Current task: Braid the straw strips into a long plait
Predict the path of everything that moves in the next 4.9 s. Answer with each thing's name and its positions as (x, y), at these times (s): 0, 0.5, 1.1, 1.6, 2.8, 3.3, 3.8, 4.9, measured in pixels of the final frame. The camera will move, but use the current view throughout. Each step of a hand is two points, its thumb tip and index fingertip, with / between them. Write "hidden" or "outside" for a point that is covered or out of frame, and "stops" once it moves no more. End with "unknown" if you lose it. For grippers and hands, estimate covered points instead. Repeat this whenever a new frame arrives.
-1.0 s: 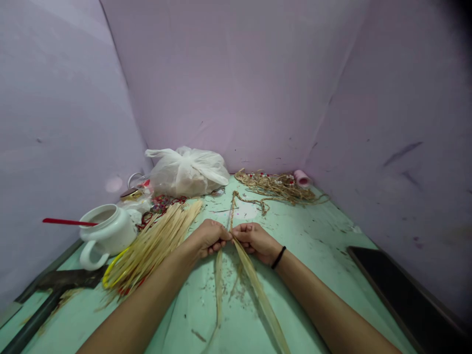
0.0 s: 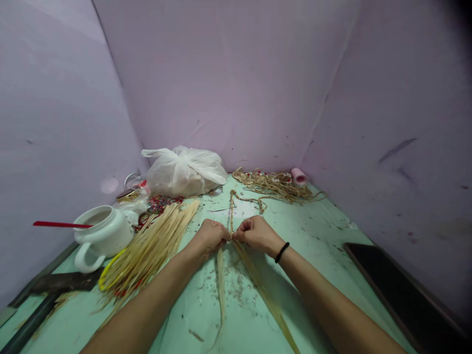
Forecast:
left hand: (230, 238)/(227, 238) (227, 236)/(221, 237) (227, 240)/(223, 240) (227, 242)/(221, 242) (223, 241)/(220, 241) (218, 240)/(215, 248) unknown
right hand: (237, 237)/(238, 242) (230, 244)/(230, 249) (242, 252)/(248, 257) (262, 287)/(264, 290) (225, 238)/(225, 243) (225, 232)/(226, 239) (227, 235)/(229, 237) (230, 240)/(232, 245)

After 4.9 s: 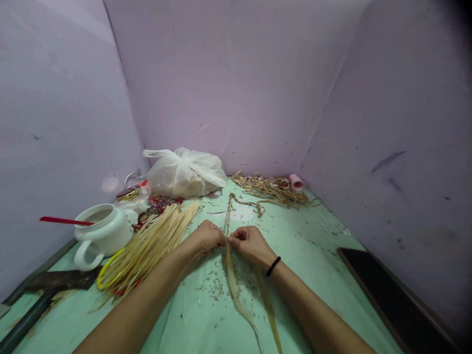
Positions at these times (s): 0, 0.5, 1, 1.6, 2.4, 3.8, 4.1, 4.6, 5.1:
left hand: (223, 244)/(220, 243) (225, 244)/(219, 242) (227, 243)/(218, 241) (225, 247)/(222, 248) (230, 252)/(228, 254) (233, 249)/(219, 248) (231, 250)/(221, 248) stops

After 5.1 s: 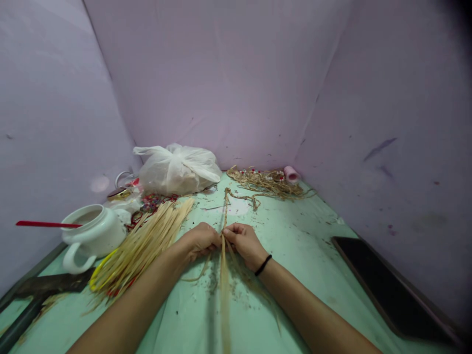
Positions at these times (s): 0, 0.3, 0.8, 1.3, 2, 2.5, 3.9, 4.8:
left hand: (224, 246)/(217, 244) (215, 243)/(214, 246) (221, 241)/(222, 241) (219, 237)/(213, 243) (223, 234)/(220, 240) (226, 241)/(227, 245) (225, 245)/(225, 247) (225, 266)/(231, 261)
right hand: (222, 232)/(224, 236) (222, 235)/(225, 239) (223, 235)/(225, 237) (222, 237)/(226, 240) (222, 236)/(227, 240) (225, 241)/(225, 238) (227, 245)/(227, 247) (226, 246)/(229, 247)

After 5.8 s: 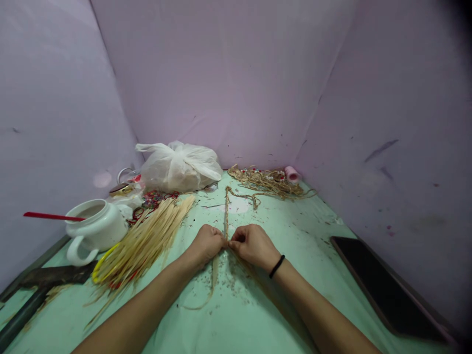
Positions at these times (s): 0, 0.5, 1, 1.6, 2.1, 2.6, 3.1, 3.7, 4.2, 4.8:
left hand: (228, 245)/(223, 247) (227, 244)/(221, 244) (224, 244)/(222, 246) (226, 254)/(226, 254) (225, 238)/(226, 242) (224, 247)/(221, 246) (226, 245)/(220, 246) (221, 249)/(219, 256) (169, 202)/(169, 203) (171, 213)/(172, 216)
right hand: (233, 244)/(231, 247) (228, 253)/(230, 257) (226, 241)/(231, 248) (227, 244)/(229, 245) (224, 243)/(229, 243) (231, 247)/(231, 251) (228, 242)/(230, 249) (224, 245)/(227, 249) stops

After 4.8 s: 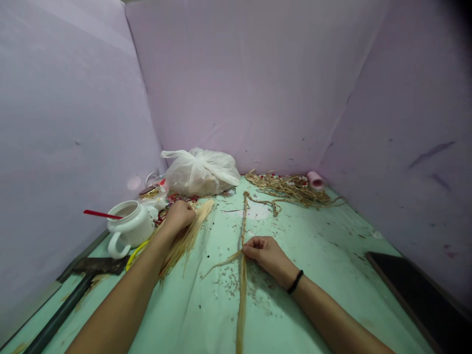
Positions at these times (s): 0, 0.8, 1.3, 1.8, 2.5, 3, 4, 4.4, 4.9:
single straw strip: (177, 241) (221, 262) (219, 270) (226, 282) (237, 303) (238, 299) hidden hidden hidden
left hand: (192, 216)/(193, 218) (232, 253)/(234, 255) (237, 251)/(239, 253) (237, 251)/(238, 256) (245, 254)/(246, 257) (244, 253)/(242, 249) (244, 255)/(239, 257) (244, 255)/(242, 257) (242, 251)/(236, 253)
right hand: (243, 251)/(246, 255) (245, 250)/(245, 255) (245, 251)/(247, 255) (245, 250)/(247, 254) (246, 248)/(247, 252) (244, 246)/(247, 252) (247, 255)/(246, 255) (251, 254)/(257, 260) (248, 264)/(248, 267)

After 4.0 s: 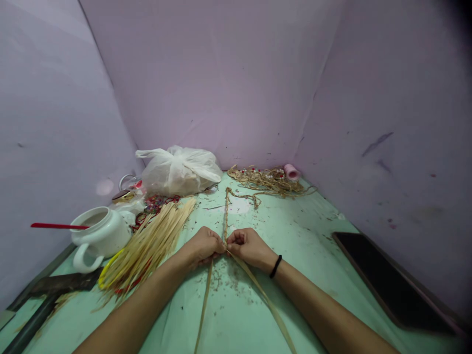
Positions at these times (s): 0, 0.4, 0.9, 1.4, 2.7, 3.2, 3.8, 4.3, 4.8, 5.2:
left hand: (225, 251)/(220, 253) (225, 251)/(223, 253) (223, 247)/(217, 250) (226, 250)/(224, 250) (224, 258)/(225, 263) (230, 249)/(226, 255) (224, 255)/(223, 258) (228, 255)/(226, 258) (229, 256)/(230, 260) (231, 257)/(231, 260)
right hand: (229, 250)/(228, 250) (232, 249)/(238, 254) (229, 258)/(229, 261) (231, 257)/(233, 260) (228, 252)/(229, 251) (228, 254)/(228, 255) (228, 253)/(227, 254) (235, 254)/(235, 257) (241, 266)/(243, 264) (243, 268)/(244, 265)

